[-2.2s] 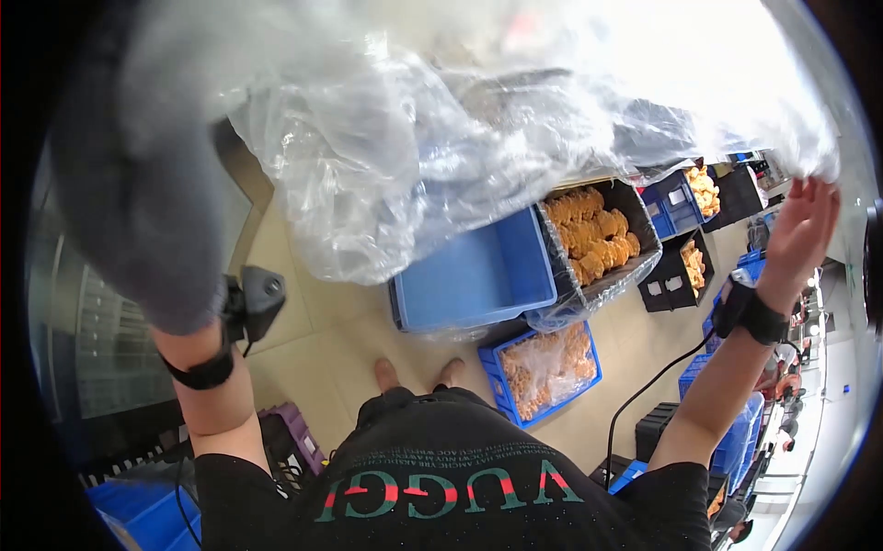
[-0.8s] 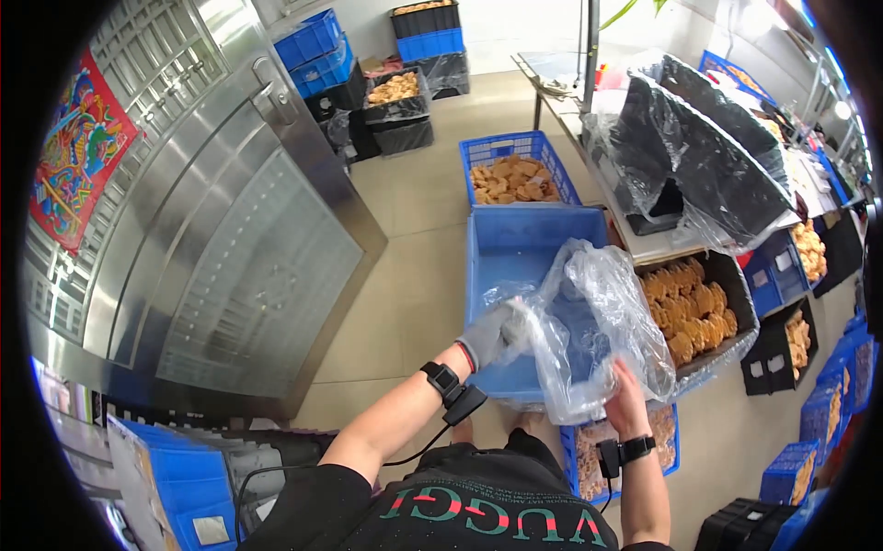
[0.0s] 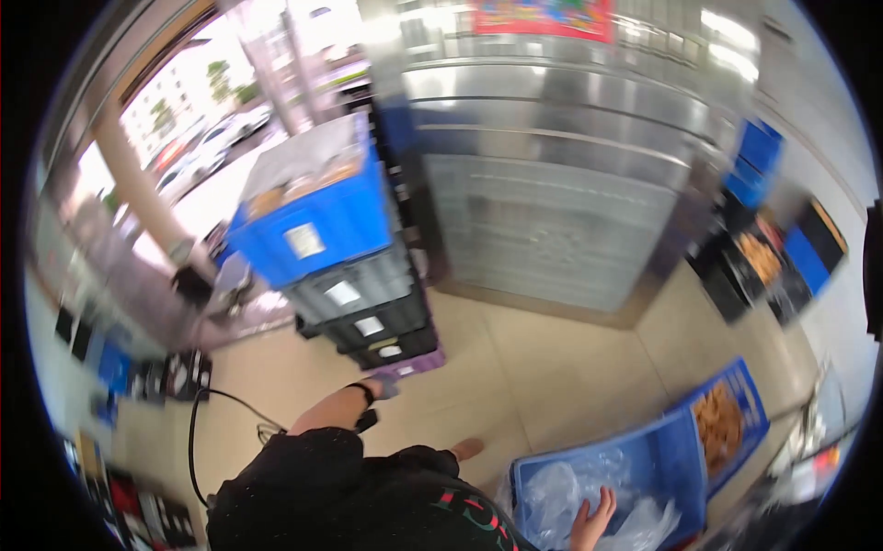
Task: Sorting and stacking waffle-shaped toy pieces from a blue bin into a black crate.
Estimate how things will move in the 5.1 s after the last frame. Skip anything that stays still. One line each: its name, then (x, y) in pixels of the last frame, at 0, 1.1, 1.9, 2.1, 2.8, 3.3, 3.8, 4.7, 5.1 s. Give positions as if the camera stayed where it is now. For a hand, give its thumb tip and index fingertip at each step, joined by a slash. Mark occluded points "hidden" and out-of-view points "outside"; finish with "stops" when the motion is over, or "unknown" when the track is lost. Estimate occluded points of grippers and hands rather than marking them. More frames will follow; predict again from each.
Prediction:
clear plastic bag: (590, 507) (606, 499) stops
light blue solid plastic bin: (610, 489) (610, 489) (608, 501) (607, 502) (620, 458) (548, 420) (586, 454) (600, 488) (602, 482)
left hand: (411, 397)/(408, 388) (387, 449)/(386, 436) (567, 443)/(570, 424) (577, 443)/(579, 429) (569, 385)/(570, 374) (500, 330)/(506, 316) (548, 365)/(546, 356) (592, 402)/(581, 404) (595, 417)/(590, 416)
right hand: (590, 511)/(612, 500) (672, 493)/(679, 488) outside outside (558, 533)/(570, 536) (523, 486)/(534, 484) (551, 518)/(563, 519) outside outside

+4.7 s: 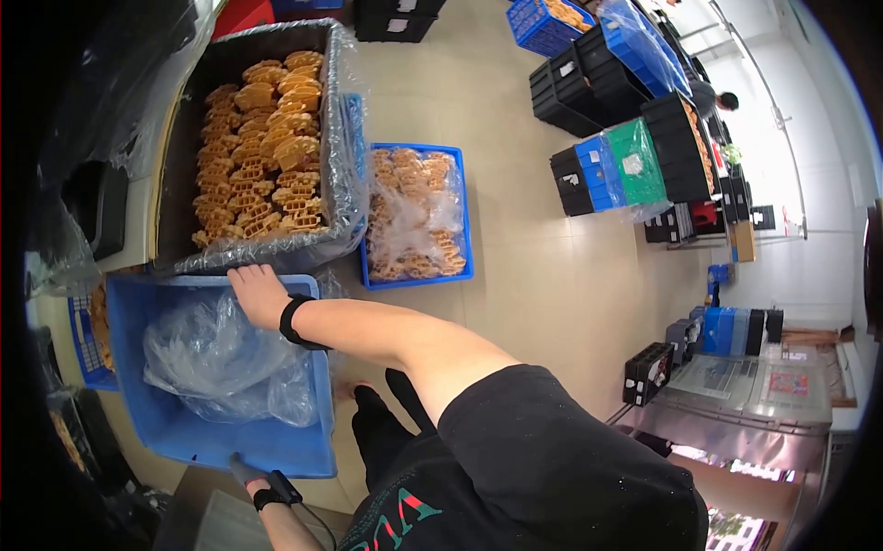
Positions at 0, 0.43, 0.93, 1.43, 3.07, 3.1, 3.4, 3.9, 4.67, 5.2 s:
clear plastic bag: (228, 355) (228, 355) (228, 355) (228, 355) (228, 355) (228, 355) (221, 349) (228, 355) (228, 424) (328, 338)
light blue solid plastic bin: (223, 369) (223, 348) (217, 329) (205, 350) (208, 365) stops
left hand: (232, 449)/(242, 442) (229, 431)/(233, 425) (241, 408)/(253, 421) (297, 436)/(294, 439) (253, 316)/(226, 335) (247, 312)/(226, 331) (260, 326)/(246, 329) (251, 334)/(237, 327) (216, 443)/(229, 417) (294, 396)/(244, 344)
right hand: (248, 298)/(233, 273) (466, 324)/(463, 317) (491, 411)/(487, 406) (565, 397)/(559, 402) (514, 274)/(516, 256) (519, 273)/(520, 254) (526, 281)/(524, 263) (513, 316)/(510, 307) (317, 383)/(288, 368) (476, 240)/(443, 236)

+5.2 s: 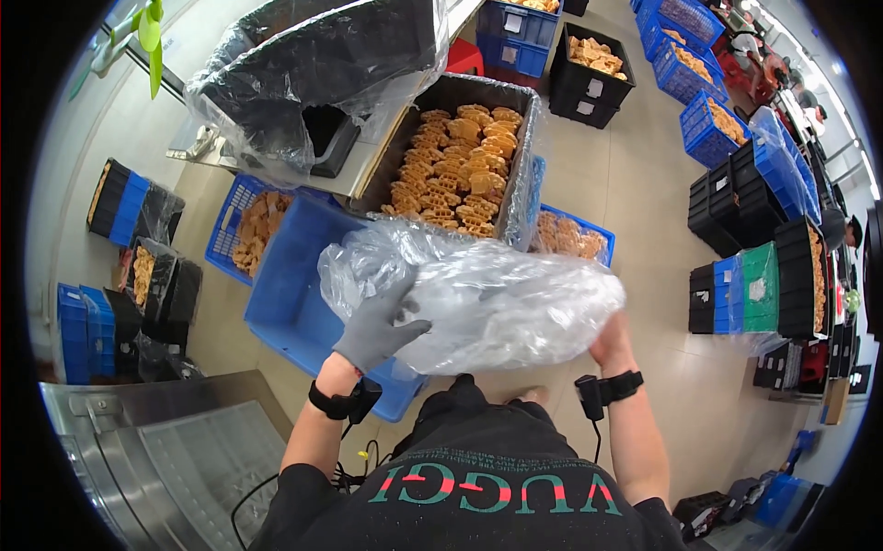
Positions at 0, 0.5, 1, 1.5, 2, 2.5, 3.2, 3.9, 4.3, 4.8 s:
clear plastic bag: (476, 300) (614, 331) (701, 378) (714, 315) (674, 250) (668, 210) (658, 174) (681, 234) (709, 241) (692, 202)
left hand: (426, 328)/(412, 278) (578, 377)/(577, 362) (706, 413)/(722, 377) (725, 336)/(724, 315) (661, 212)/(654, 176) (602, 145)/(611, 122) (615, 217)/(594, 233) (661, 297)/(664, 268) (589, 286)/(582, 266) (447, 224)/(434, 209)
right hand: (602, 291)/(580, 281) (714, 386)/(719, 368) (741, 411)/(740, 397) (691, 365)/(697, 349) (722, 285)/(714, 286) (754, 258)/(747, 252) (767, 254)/(760, 244) (713, 292)/(704, 294) (729, 286)/(722, 281) (699, 248)/(697, 244)

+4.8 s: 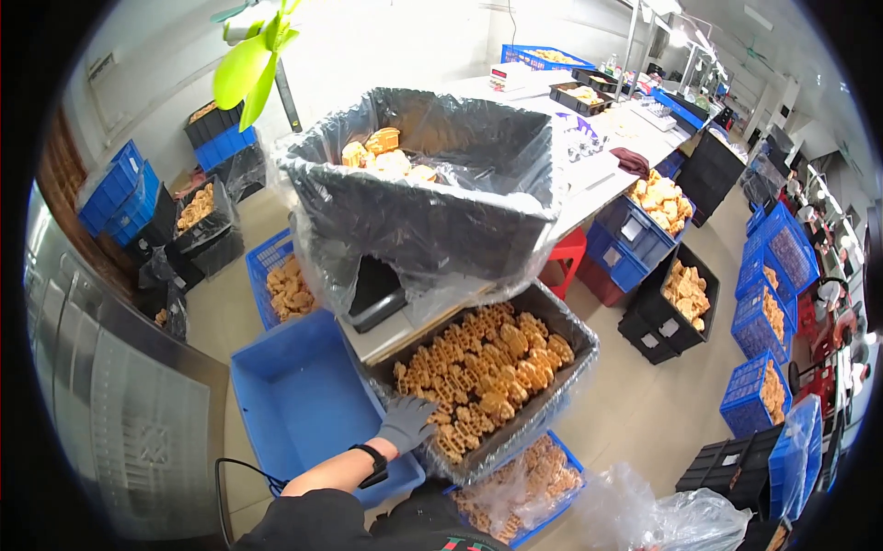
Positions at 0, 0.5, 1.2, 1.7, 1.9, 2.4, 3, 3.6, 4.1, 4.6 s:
clear plastic bag: (662, 517) (648, 468) (618, 455) (607, 459) (608, 458) (610, 458) (600, 466) (597, 481) (596, 486) (591, 489)
left hand: (435, 426)/(434, 404) (417, 420)/(418, 416) (416, 428)/(419, 423) (417, 427)/(420, 421) (416, 428)/(420, 422) (417, 427)/(420, 421) (424, 414)/(426, 411) (412, 412)/(415, 409) stops
right hand: (642, 549)/(645, 544) (633, 524)/(643, 515) (617, 506)/(610, 509) (612, 505)/(601, 510) (608, 506)/(597, 512) (610, 501)/(599, 507) (587, 503)/(580, 505) (579, 515)/(574, 516) (577, 520)/(573, 520) (569, 523)/(566, 522)

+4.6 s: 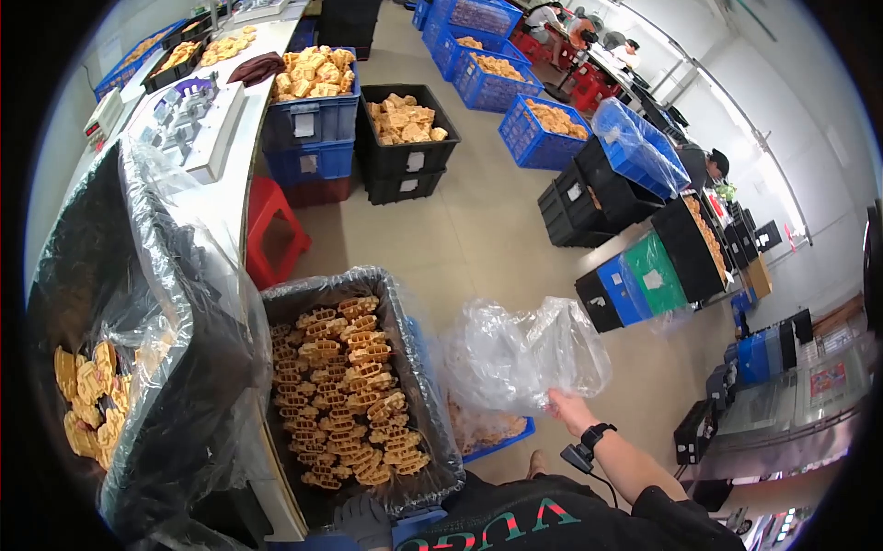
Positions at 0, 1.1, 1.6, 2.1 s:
right hand: (549, 392)/(545, 391) (552, 393)/(547, 394) (562, 407)/(559, 387) (548, 395)/(546, 381)

